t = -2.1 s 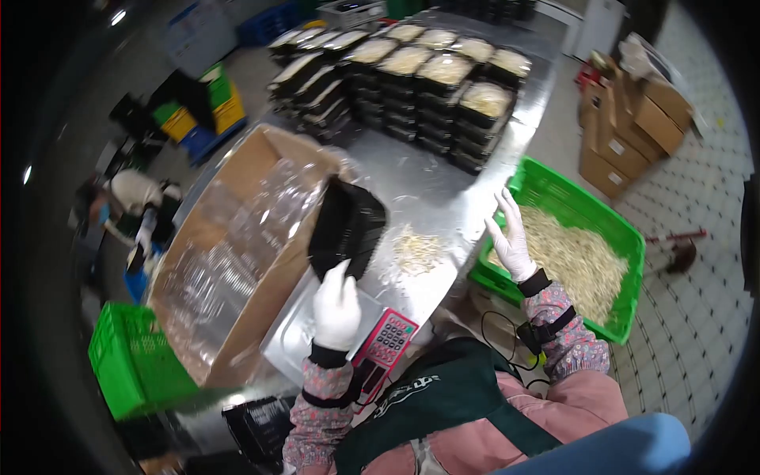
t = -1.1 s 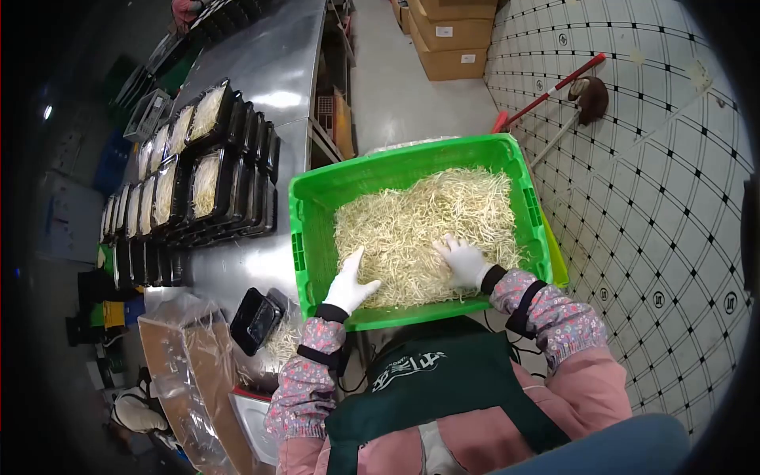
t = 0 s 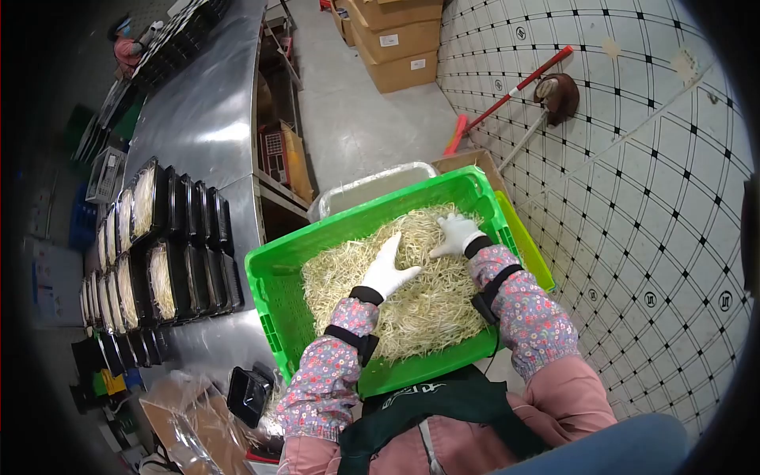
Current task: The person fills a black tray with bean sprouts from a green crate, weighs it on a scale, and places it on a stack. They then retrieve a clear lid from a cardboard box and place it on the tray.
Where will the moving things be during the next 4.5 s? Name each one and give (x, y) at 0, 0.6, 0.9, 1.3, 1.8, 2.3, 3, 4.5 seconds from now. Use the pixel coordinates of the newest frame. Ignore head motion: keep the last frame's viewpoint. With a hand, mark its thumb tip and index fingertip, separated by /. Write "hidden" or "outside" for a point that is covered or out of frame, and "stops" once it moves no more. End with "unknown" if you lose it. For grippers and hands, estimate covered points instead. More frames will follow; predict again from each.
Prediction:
left hand: (418, 274)/(397, 235) (435, 271)/(412, 229) (427, 353)/(421, 300) (423, 319)/(415, 282) (406, 334)/(423, 316) (413, 322)/(428, 284) (399, 317)/(407, 284) (221, 417)/(220, 431)
right hand: (434, 251)/(437, 218) (427, 248)/(439, 216) (458, 333)/(443, 290) (461, 284)/(446, 250) (453, 269)/(441, 249) (456, 283)/(447, 231) (455, 249)/(454, 241) (424, 307)/(407, 273)

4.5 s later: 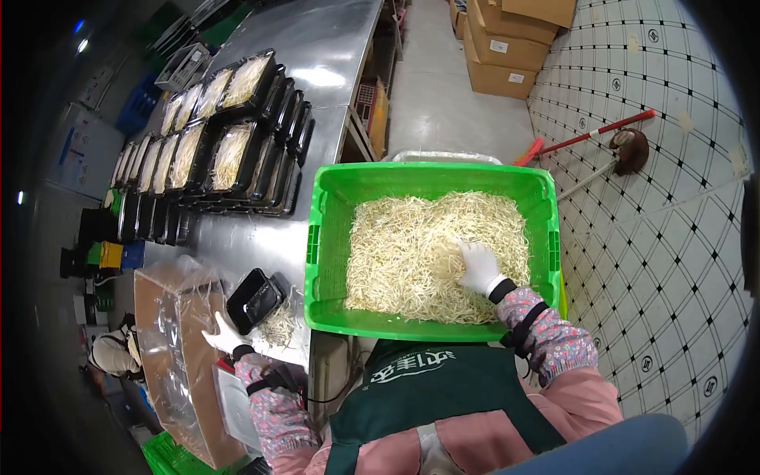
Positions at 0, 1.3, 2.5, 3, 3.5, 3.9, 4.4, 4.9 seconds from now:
black plastic tray: (254, 300) (232, 391) (234, 411) (234, 411) (234, 411) (234, 411) (228, 421) (231, 413)
handful of bean sprouts: (451, 259) (202, 455) (198, 461) (195, 456) (195, 456) (203, 440) (210, 437) (221, 431)
left hand: (217, 310)/(207, 325) (224, 417)/(215, 408) (226, 428)/(207, 425) (229, 424)/(216, 418) (220, 450)/(215, 439) (241, 424)/(217, 423) (240, 426)/(218, 424) (244, 429)/(211, 423)
right hand: (463, 276)/(461, 238) (222, 413)/(211, 412) (237, 424)/(202, 411) (224, 395)/(221, 389) (217, 423)/(212, 419) (232, 428)/(217, 415) (219, 419)/(207, 408) (235, 426)/(221, 421)

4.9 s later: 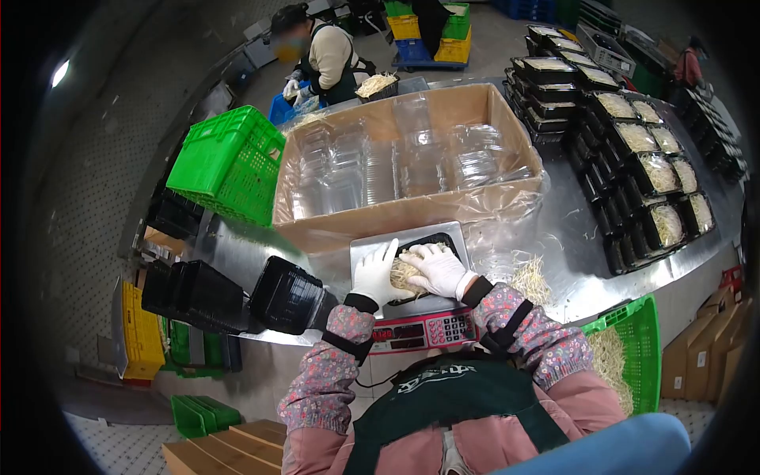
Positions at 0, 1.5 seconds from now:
handful of bean sprouts: (411, 272) (431, 262)
left hand: (408, 292)/(394, 241) (416, 277)/(407, 251)
right hand: (412, 281)/(405, 256) (536, 268)/(541, 265)

